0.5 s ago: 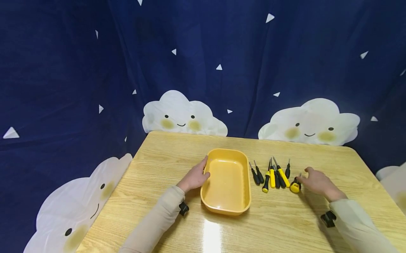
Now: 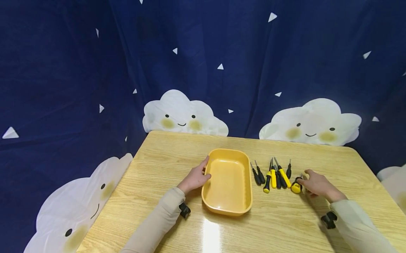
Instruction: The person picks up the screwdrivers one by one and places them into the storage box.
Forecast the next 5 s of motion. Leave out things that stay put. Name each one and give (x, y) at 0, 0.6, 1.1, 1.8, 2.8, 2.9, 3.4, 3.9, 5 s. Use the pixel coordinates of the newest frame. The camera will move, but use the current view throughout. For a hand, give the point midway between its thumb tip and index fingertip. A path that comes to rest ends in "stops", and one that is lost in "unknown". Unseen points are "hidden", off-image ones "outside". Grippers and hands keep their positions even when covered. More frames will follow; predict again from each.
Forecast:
stubby black and yellow screwdriver: (297, 186) (297, 186) (296, 185) (299, 188) (295, 180) (293, 179) (284, 175) (272, 175) (257, 173)
right hand: (303, 175) (299, 175) (296, 174) (297, 179) (293, 171) (291, 170) (281, 165) (270, 165) (254, 163)

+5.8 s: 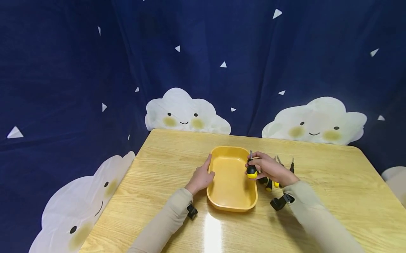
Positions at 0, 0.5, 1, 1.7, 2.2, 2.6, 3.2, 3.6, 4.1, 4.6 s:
stubby black and yellow screwdriver: (252, 169) (244, 167) (236, 168) (229, 169) (226, 173) (224, 177) (223, 178) (222, 178) (216, 175) (216, 175)
right hand: (250, 160) (242, 159) (235, 159) (229, 161) (226, 166) (223, 170) stops

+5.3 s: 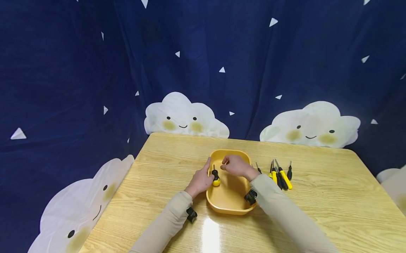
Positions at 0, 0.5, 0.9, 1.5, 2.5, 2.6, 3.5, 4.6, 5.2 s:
right hand: (224, 166) (237, 158) (248, 154) (265, 158) (282, 169) (283, 171) (292, 175) (296, 172) (295, 171)

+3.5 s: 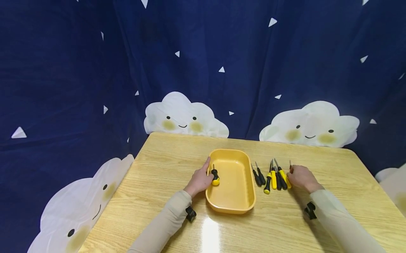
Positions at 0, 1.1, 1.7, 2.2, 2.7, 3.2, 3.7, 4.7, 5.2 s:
small black screwdriver: (291, 169) (291, 168) (291, 168) (293, 166) (284, 161) (276, 159) (265, 157) (242, 158) (235, 157)
right hand: (291, 175) (296, 172) (295, 170) (294, 167) (285, 161) (277, 159) (266, 156) (242, 153) (235, 152)

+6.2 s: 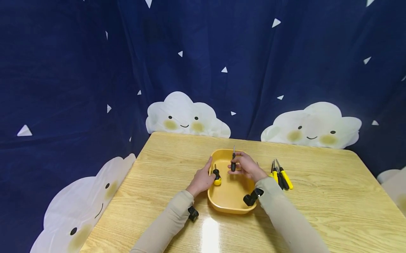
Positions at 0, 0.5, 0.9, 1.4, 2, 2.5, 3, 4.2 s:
small black screwdriver: (233, 162) (230, 168) (230, 172) (222, 175) stops
right hand: (235, 157) (231, 164) (231, 168) (230, 171) (227, 169) (229, 162) (237, 157) (257, 155)

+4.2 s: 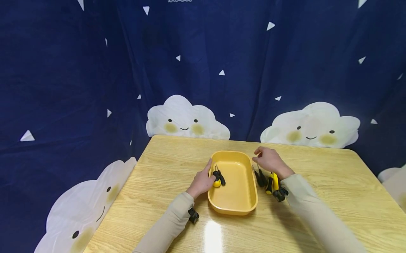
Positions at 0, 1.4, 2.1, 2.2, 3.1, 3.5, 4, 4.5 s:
right hand: (256, 156) (275, 158) (283, 168) (284, 170) (286, 174) (288, 173) (288, 172) (292, 172)

